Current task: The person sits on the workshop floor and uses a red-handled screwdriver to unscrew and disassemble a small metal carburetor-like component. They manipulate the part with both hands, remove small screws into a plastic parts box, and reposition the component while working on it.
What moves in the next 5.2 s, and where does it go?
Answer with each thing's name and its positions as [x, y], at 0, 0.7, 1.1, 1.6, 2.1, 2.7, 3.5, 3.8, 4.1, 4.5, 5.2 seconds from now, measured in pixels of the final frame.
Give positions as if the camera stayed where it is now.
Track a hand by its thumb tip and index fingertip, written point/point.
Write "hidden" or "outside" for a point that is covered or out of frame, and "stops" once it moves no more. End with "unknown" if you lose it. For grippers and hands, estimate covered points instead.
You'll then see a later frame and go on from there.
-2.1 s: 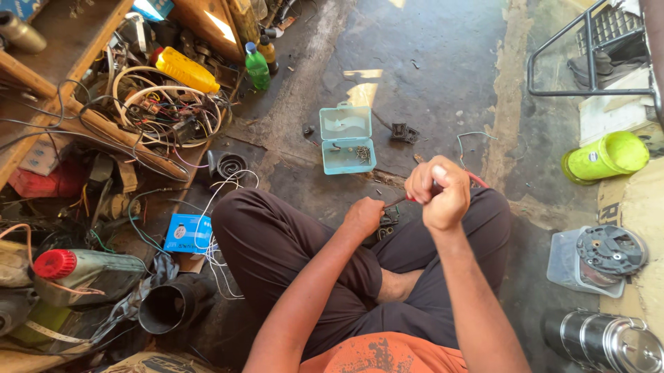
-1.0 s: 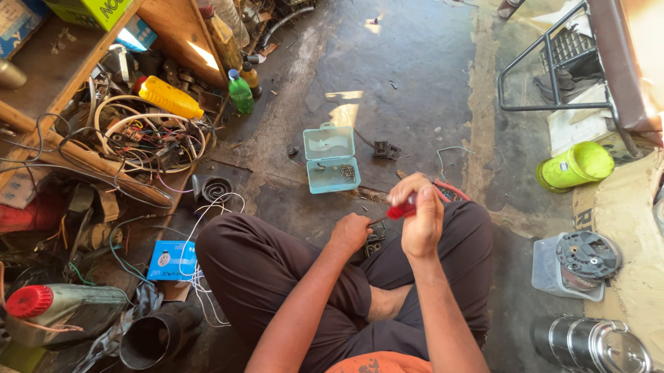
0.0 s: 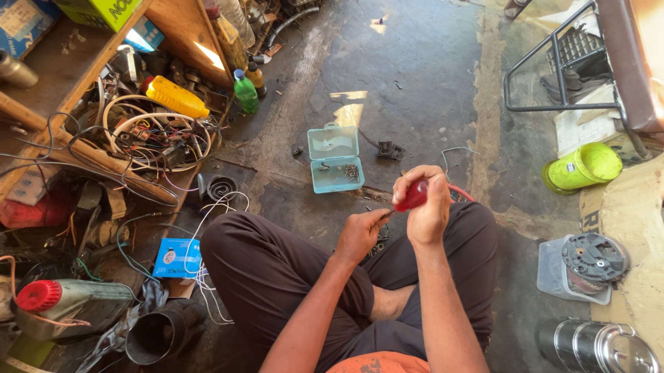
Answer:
left hand: [388, 219]/[389, 210] [395, 219]/[385, 211] [389, 216]/[390, 207] [391, 217]/[391, 207] [394, 216]/[389, 209] [391, 217]/[387, 211] [391, 215]/[385, 205] [391, 216]/[388, 207] [388, 218]/[387, 209] [385, 225]/[372, 217] [371, 227]/[368, 225]
right hand: [441, 179]/[413, 181] [433, 178]/[423, 184] [438, 167]/[411, 183] [439, 172]/[413, 190] [441, 171]/[427, 175] [459, 173]/[426, 175] [445, 172]/[419, 172] [454, 176]/[424, 166] [454, 173]/[420, 177] [383, 188]/[391, 200] [387, 201]/[393, 194]

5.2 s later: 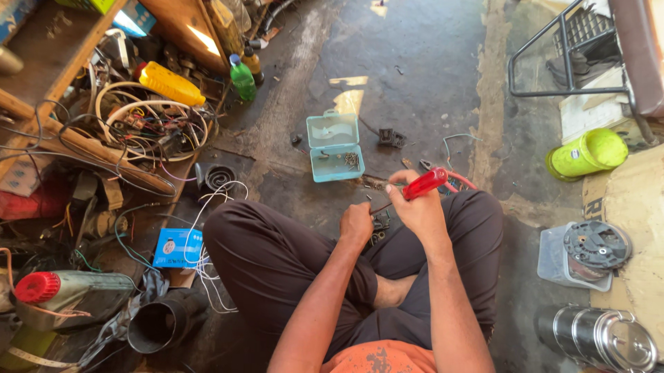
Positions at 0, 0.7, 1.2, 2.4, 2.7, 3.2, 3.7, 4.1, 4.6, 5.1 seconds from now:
red-handled screwdriver: [406, 195] [399, 185] [403, 186] [441, 161] [437, 157] [404, 169] stops
metal carburetor-like body with brass rings: [379, 228] [374, 223] [374, 224] [364, 222] [364, 222] [366, 215] [376, 209] [379, 206] [379, 193] [362, 180]
small black square cover: hidden hidden hidden hidden hidden hidden [369, 197] [348, 193] [365, 183] [350, 168]
left hand: [371, 216]/[368, 213] [364, 208]/[360, 206] [362, 208]/[360, 205] [368, 182]/[359, 179] [374, 207]/[361, 189] [373, 218]/[361, 198] [365, 185]/[367, 186] [361, 186]/[348, 181] [371, 178]/[368, 180] [357, 167]/[355, 172]
right hand: [389, 189]/[394, 182] [385, 181]/[388, 175] [390, 181]/[396, 173] [435, 154]/[440, 155] [431, 144]/[441, 147] [398, 167]/[409, 168] [378, 177]/[376, 179] [371, 205]/[376, 183] [389, 193]/[379, 171] [427, 184]/[422, 170]

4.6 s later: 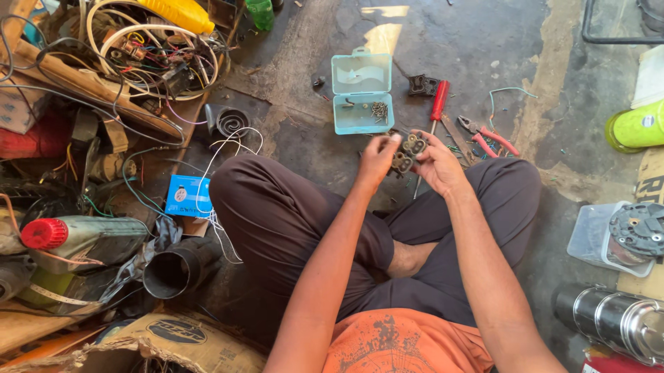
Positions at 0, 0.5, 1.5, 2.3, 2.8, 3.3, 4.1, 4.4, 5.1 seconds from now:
metal carburetor-like body with brass rings: [408, 152] [390, 136] [374, 159] [385, 174] [401, 170] [411, 174] [395, 179] [396, 184] [392, 172]
small black square cover: [391, 138] [375, 118] hidden [367, 158] stops
left hand: [400, 133]/[395, 135] [385, 120]/[382, 125] [342, 140]/[389, 135] [366, 156]/[395, 152] [383, 152]/[406, 159] [395, 155]/[414, 160] [374, 159]/[396, 163] [377, 166]/[399, 171] [371, 153]/[395, 157]
right hand: [419, 153]/[410, 126] [465, 146]/[461, 129] [463, 165]/[464, 163] [465, 156]/[466, 148] [429, 162]/[433, 153] [426, 164]/[428, 157] [490, 124]/[490, 118] [476, 108]/[477, 99] [416, 162]/[413, 152]

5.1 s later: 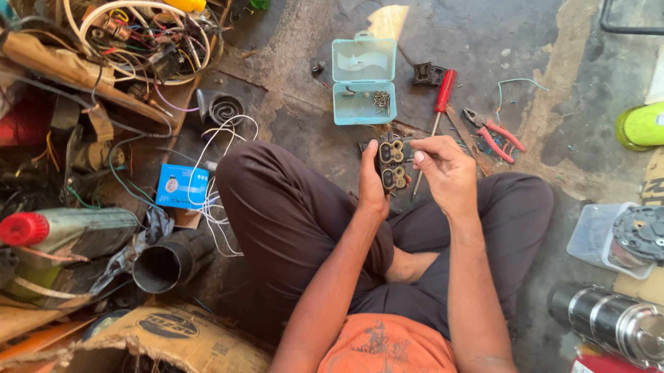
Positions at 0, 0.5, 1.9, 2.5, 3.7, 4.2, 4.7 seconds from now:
metal carburetor-like body with brass rings: [392, 165] [404, 165] [411, 166] [412, 166] [393, 167] [420, 157] hidden
left hand: [371, 144]/[396, 148] [383, 144]/[407, 150] [390, 144]/[410, 150] [390, 143]/[413, 146] [367, 152]/[394, 156] [392, 132]/[431, 130] unknown
right hand: [418, 155]/[416, 144] [414, 162]/[414, 153] [416, 155]/[416, 148] [429, 149]/[432, 145] [486, 171]/[495, 166] [560, 222]/[562, 214] [481, 229]/[486, 225]

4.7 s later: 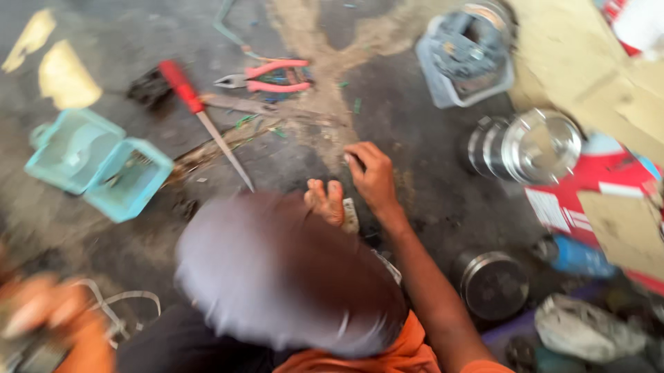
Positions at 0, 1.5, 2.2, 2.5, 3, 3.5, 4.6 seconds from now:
metal carburetor-like body with brass rings: hidden [232, 231] [230, 229] [163, 253] [187, 226] [217, 207] [216, 220]
small black square cover: [165, 221] [165, 221] [165, 221] [188, 197] [159, 189] [113, 292] [149, 255]
right hand: [349, 157]/[349, 150] [194, 235]/[188, 233] [207, 215]/[199, 213] [210, 180]/[191, 173] [204, 171]/[182, 153] [183, 244]/[142, 239] [195, 236]/[160, 224]

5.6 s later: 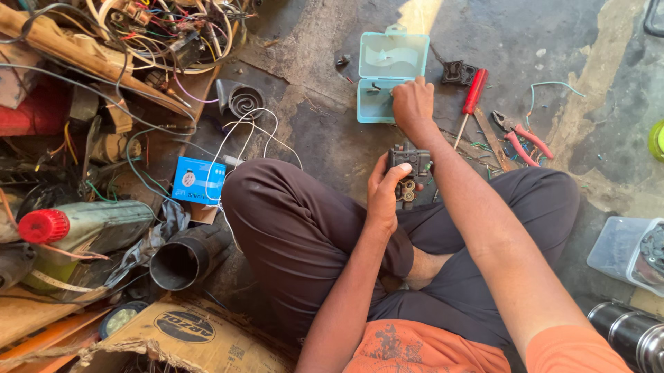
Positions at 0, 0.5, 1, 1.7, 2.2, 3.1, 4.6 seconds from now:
metal carburetor-like body with brass rings: [408, 179] [412, 181] [411, 182] [416, 176] [416, 179] [419, 169] [405, 165]
small black square cover: [410, 161] [413, 162] [412, 163] [419, 161] [418, 164] [419, 166] [390, 155]
left hand: [405, 166]/[406, 150] [411, 168]/[412, 151] [419, 170]/[412, 150] [423, 162]/[416, 147] [426, 165]/[417, 148] [435, 171]/[419, 147] [400, 158]/[388, 147]
right hand: [397, 93]/[395, 97] [397, 99]/[397, 100] [413, 96]/[419, 91] [440, 159]/[446, 150] [440, 162]/[444, 153] [446, 165]/[453, 165] [401, 97]/[401, 101]

